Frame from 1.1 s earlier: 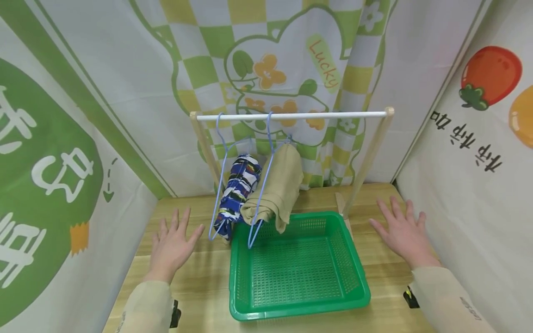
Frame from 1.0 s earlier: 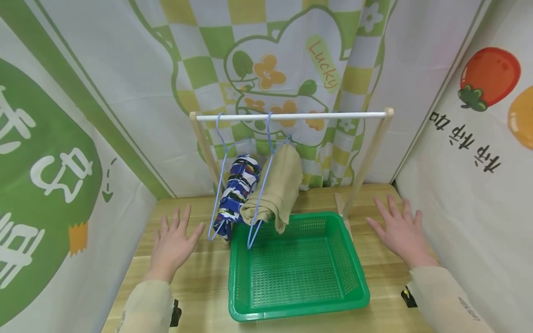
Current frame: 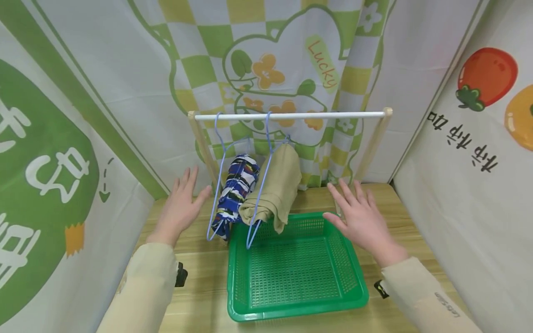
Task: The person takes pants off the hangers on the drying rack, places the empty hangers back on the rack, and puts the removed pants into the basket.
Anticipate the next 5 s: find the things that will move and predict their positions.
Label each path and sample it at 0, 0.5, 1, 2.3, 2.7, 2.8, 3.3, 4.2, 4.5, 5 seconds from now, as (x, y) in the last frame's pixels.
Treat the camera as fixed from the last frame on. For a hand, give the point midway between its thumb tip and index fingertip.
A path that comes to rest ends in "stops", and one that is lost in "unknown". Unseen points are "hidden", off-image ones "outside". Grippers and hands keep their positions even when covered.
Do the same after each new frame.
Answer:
khaki pants: (275, 191) (275, 191) (275, 191) (276, 184) (281, 187) (283, 187) (289, 184) (293, 184) stops
blue wire hanger: (263, 182) (263, 182) (263, 182) (283, 170) (293, 168) (295, 168) (302, 165) (309, 159) (311, 158) (316, 157)
left hand: (197, 176) (197, 161) (197, 149) (200, 143) stops
right hand: (318, 199) (292, 205) (262, 215) (270, 228) (293, 207) (299, 204) (308, 200) (320, 198) (323, 197) (326, 196)

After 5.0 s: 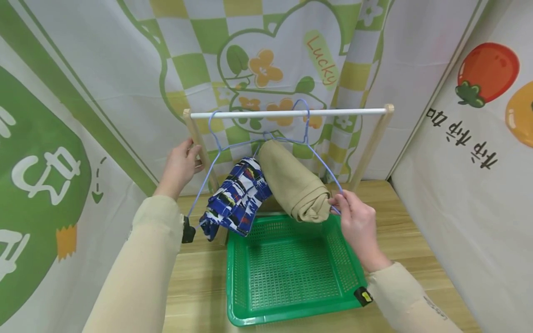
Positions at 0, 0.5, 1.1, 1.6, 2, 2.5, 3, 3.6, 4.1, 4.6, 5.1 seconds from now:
khaki pants: (294, 182) (295, 182) (297, 182) (297, 183) (297, 183) (298, 186) (299, 189) (304, 193) (307, 196) (309, 199) (308, 201)
blue wire hanger: (315, 155) (317, 154) (318, 154) (320, 154) (320, 154) (320, 156) (322, 158) (326, 161) (329, 164) stops
right hand: (326, 196) (328, 196) (331, 197) (333, 197) (335, 199) (338, 202) (340, 205) (347, 208) (350, 213) stops

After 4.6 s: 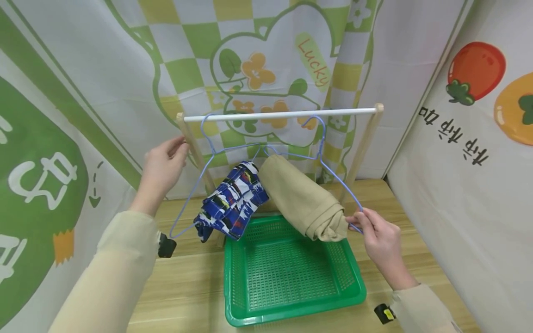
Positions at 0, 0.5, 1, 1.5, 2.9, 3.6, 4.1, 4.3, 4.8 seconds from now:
left hand: (183, 139) (201, 147) (253, 170) (291, 195) (322, 234) (314, 221) (314, 219) (311, 218) (308, 216)
right hand: (345, 214) (345, 215) (346, 216) (345, 217) (342, 219) (340, 221) stops

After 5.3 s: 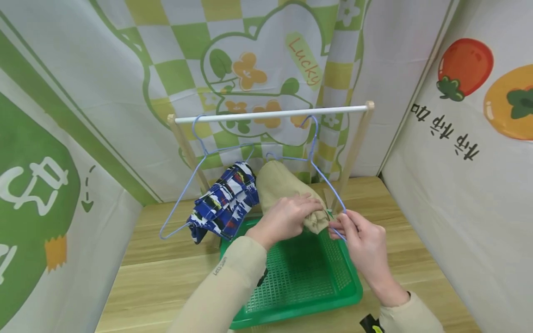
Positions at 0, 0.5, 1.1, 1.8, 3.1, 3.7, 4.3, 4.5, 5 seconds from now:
khaki pants: (290, 192) (291, 192) (296, 197) (294, 194) (299, 204) (301, 202) (304, 197) (304, 197) (309, 195)
left hand: (304, 211) (306, 207) (302, 201) (309, 213) (296, 206) (297, 204) (290, 182) (290, 181) (290, 174)
right hand: (329, 216) (330, 215) (329, 213) (333, 211) (335, 211) (339, 211) (338, 212) stops

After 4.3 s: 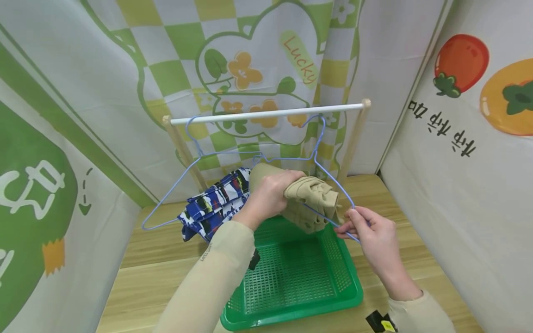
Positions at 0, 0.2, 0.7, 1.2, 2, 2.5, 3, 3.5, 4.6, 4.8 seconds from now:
khaki pants: (301, 196) (302, 196) (306, 194) (309, 192) (310, 186) (309, 187) (305, 191) (302, 198) (301, 211) (301, 211)
blue wire hanger: (318, 166) (318, 166) (314, 162) (315, 160) (324, 157) (326, 160) (332, 173) (336, 172) (339, 170) (340, 169)
left hand: (287, 182) (287, 180) (287, 173) (284, 172) (284, 166) (280, 164) (279, 169) (279, 176) (278, 188) (278, 189)
right hand: (336, 211) (336, 213) (334, 214) (336, 216) (342, 223) (343, 224) (351, 223) (357, 219) (367, 208) (367, 207)

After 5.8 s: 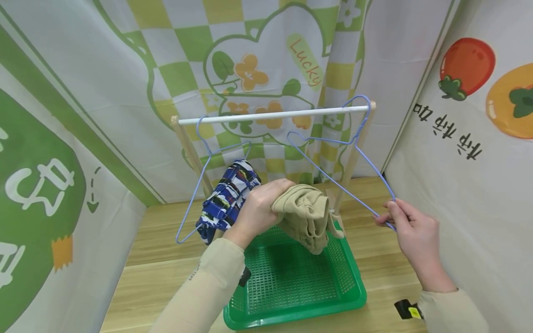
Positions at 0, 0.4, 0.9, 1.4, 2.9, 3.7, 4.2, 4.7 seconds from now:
khaki pants: (306, 215) (305, 215) (305, 215) (304, 214) (295, 221) (288, 237) (288, 248) (288, 262)
left hand: (283, 191) (283, 192) (282, 191) (281, 191) (271, 211) (257, 222) (257, 237) (253, 253)
right hand: (376, 203) (372, 204) (370, 204) (387, 196) (313, 204) (305, 219) (304, 235) (299, 250)

